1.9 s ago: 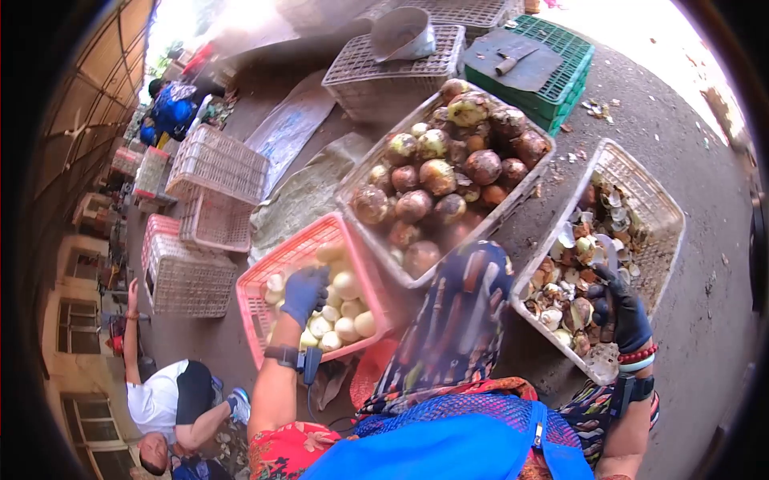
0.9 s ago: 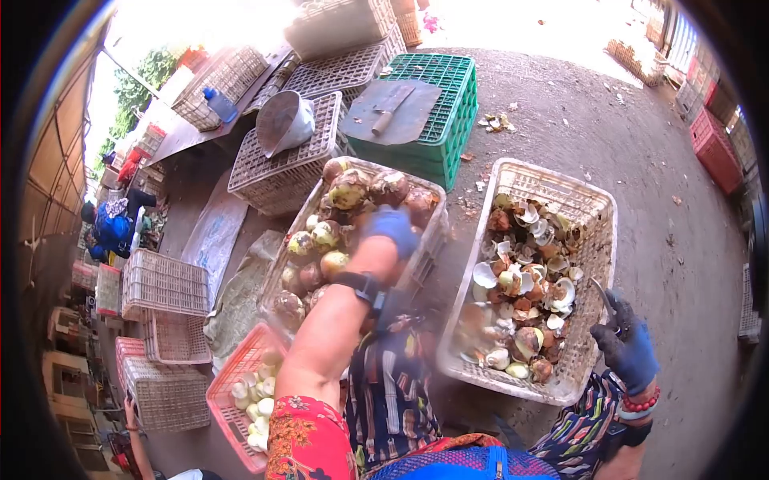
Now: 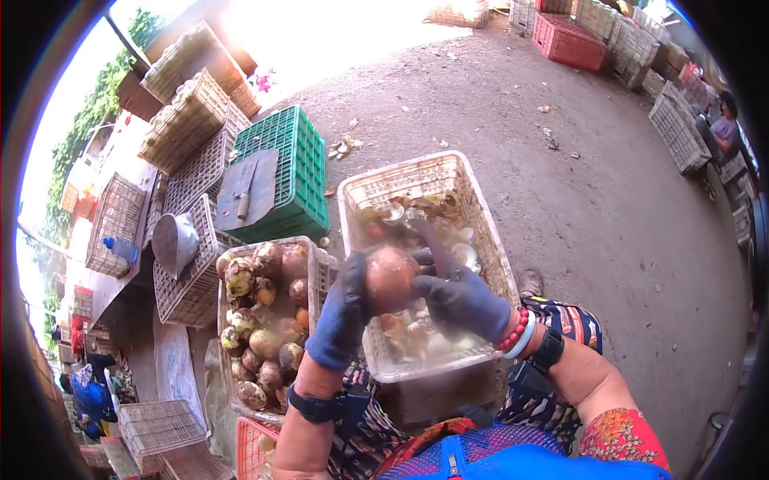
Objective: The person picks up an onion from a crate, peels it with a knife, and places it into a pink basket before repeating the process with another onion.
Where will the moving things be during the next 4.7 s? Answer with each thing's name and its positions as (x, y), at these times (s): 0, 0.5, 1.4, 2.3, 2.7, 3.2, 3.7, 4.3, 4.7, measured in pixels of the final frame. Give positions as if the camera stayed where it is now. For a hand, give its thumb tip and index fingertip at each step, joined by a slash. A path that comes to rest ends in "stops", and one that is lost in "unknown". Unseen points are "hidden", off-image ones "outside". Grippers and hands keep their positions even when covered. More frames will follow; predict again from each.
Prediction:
curved paring knife: (437, 252) (431, 257) (425, 265) hidden hidden (441, 232) (388, 331) (448, 231) (467, 215)
large round onion: (388, 277) (384, 275) (381, 281) (396, 270) (391, 266) (398, 264) (385, 253) (408, 250) (391, 256)
left hand: (360, 254)/(396, 254) (352, 245)/(398, 252) (349, 256)/(390, 259) (365, 252)/(398, 251) (358, 248)/(392, 246) (363, 248)/(391, 240) (389, 239)/(378, 232) (371, 237)/(386, 236) (379, 259)/(394, 240)
right hand: (415, 285)/(413, 227) (432, 272)/(429, 282) (427, 276)/(426, 291) (412, 289)/(404, 320) (414, 293)/(411, 279) (417, 276)/(425, 222) (383, 345)/(385, 323) (436, 246)/(431, 230) (448, 240)/(442, 220)

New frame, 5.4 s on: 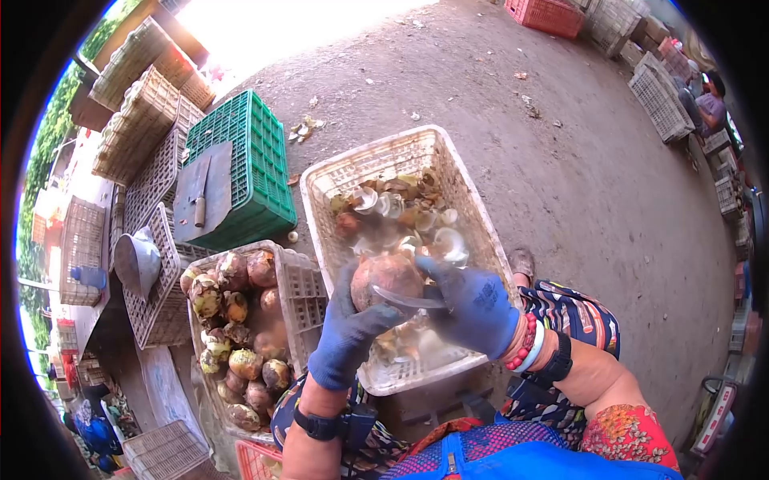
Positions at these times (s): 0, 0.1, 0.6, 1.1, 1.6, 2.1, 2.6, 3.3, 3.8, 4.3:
curved paring knife: (415, 301) (417, 303) (415, 301) (412, 297) (419, 294) (429, 291) (430, 296) (424, 312) (420, 315) (510, 222)
large round onion: (387, 286) (390, 288) (396, 298) (401, 306) (407, 317) (370, 293) (381, 304) (386, 314) (379, 300) (384, 291)
left hand: (399, 312)/(377, 258) (407, 312)/(384, 263) (425, 309)/(387, 273) (425, 324)/(391, 277) (414, 325)/(394, 287) (396, 326)/(341, 257) (408, 342)/(358, 263) (405, 358)/(382, 270) (400, 335)/(365, 258) (412, 317)/(399, 269)
right hand: (433, 302)/(420, 260) (434, 302)/(421, 263) (432, 303)/(425, 270) (425, 305)/(421, 285) (439, 286)/(431, 264) (424, 315)/(417, 306) (444, 312)/(436, 318) (442, 319)/(455, 355) (431, 330)/(439, 320) (494, 214)/(468, 213)

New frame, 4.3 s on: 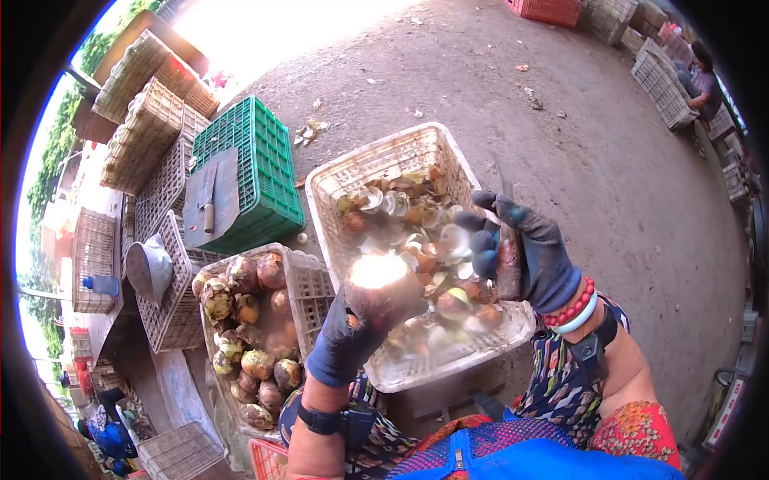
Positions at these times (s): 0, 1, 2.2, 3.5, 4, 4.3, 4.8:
curved paring knife: (507, 216) (442, 268) hidden (427, 315) (432, 328) (435, 332) (439, 322)
large round onion: (383, 289) (388, 293) (404, 340) (384, 331) (391, 343) (395, 343) (392, 352)
left hand: (408, 314)/(400, 267) (382, 323)/(382, 262) (402, 374)/(412, 307) (399, 388)/(374, 285) (397, 399)/(390, 297) (400, 393)/(396, 299) (397, 411)/(402, 305)
right hand: (490, 209)/(465, 209) (440, 296)/(440, 278) (432, 305)/(417, 281) (447, 327)/(453, 322) (444, 344)/(429, 341) (445, 350)/(432, 344) (454, 331)/(480, 362)

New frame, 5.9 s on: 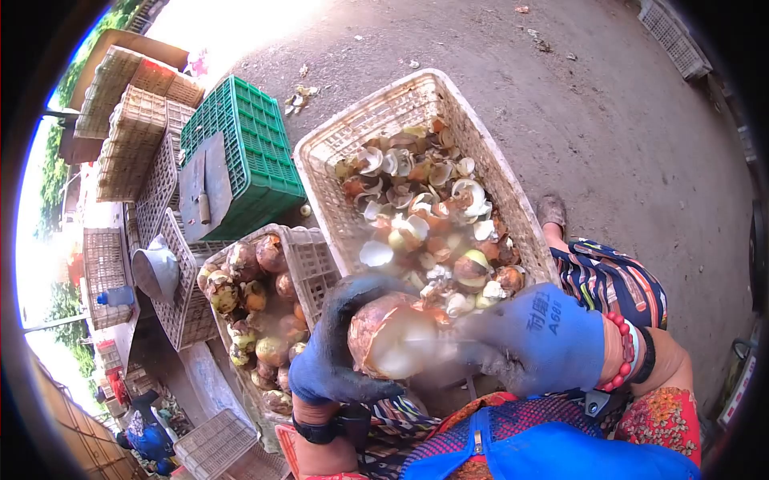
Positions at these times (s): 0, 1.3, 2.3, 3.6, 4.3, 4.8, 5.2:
curved paring knife: (447, 340) (413, 299) hidden hidden (455, 189) (437, 203) (455, 193)
large round onion: (392, 337) (305, 254) (388, 301) (392, 269) (401, 261) (396, 268) (394, 285)
left hand: (427, 381)/(380, 283) (261, 272)/(296, 228) (362, 315)/(380, 259) (363, 295)/(369, 228) (377, 280)/(392, 236) (373, 272)/(386, 238) (370, 298)/(386, 246)
right hand: (468, 366)/(474, 350) (433, 329)/(427, 308) (434, 299)/(402, 231) (445, 290)/(409, 215) (451, 266)/(427, 189) (432, 273)/(417, 216) (438, 272)/(418, 233)

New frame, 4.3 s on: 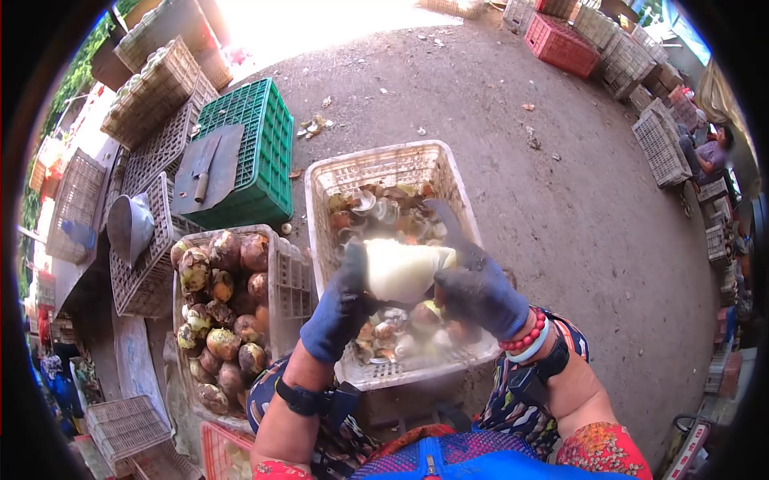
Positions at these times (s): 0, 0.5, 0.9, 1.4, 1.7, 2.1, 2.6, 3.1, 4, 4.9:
curved paring knife: (452, 228) (437, 234) (448, 232) (441, 229) (459, 224) (412, 258) (426, 257) (445, 239) (415, 264) (435, 241)
large round onion: (398, 271) (393, 275) (396, 282) (382, 279) (360, 269) (386, 274) (391, 283) (370, 285) (390, 293) (387, 290)
left hand: (383, 276)/(391, 255) (381, 270)/(388, 253) (384, 280)/(391, 256) (377, 274)/(385, 255) (330, 261)/(365, 243) (378, 264)/(373, 256) (390, 276)/(374, 261) (388, 292)/(379, 263) (394, 298)/(381, 265) (386, 309)/(383, 247)
right hand: (439, 277)/(429, 226) (423, 280)/(418, 242) (425, 284)/(413, 256) (429, 290)/(416, 267) (443, 254)/(435, 247) (404, 294)/(402, 264) (410, 302)/(415, 270) (450, 284)/(419, 265) (408, 307)/(406, 276) (440, 268)/(436, 249)

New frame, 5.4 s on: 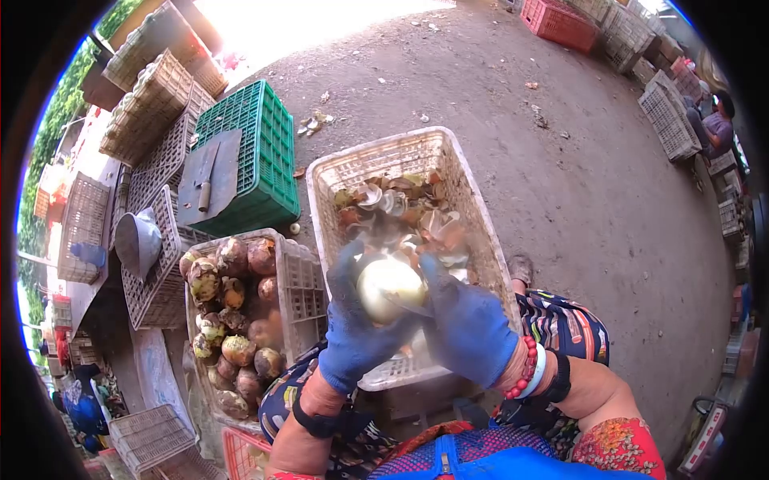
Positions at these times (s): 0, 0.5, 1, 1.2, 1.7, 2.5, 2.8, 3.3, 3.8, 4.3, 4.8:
curved paring knife: (415, 307) (409, 288) (447, 238) (432, 265) (467, 335) (472, 305) (442, 346) (421, 404) (429, 329) (434, 265) (397, 282)
large round onion: (390, 290) (386, 291) (385, 303) (371, 360) (232, 464) outside outside hidden hidden hidden hidden
yellowish-brown onion: (238, 350) (238, 350) (238, 350) (238, 350) (238, 350) (238, 350) (238, 350) (238, 350) (238, 350) (233, 342) (207, 363)
left hand: (427, 318)/(366, 247) (415, 313)/(362, 251) (408, 325)/(355, 253) (371, 397)/(351, 283) (217, 465)/(218, 447) outside outside outside/(365, 463) (383, 391)/(380, 379) (243, 335)/(221, 348) (199, 378)/(197, 350)
right hand: (428, 314)/(429, 253) (430, 303)/(432, 244) (454, 275)/(451, 234) (444, 293)/(453, 266) (470, 345)/(470, 345) (465, 307)/(468, 309) (456, 353)/(453, 354) (443, 429)/(437, 378) (493, 414)/(506, 371) (428, 296)/(430, 280) (393, 320)/(391, 311)

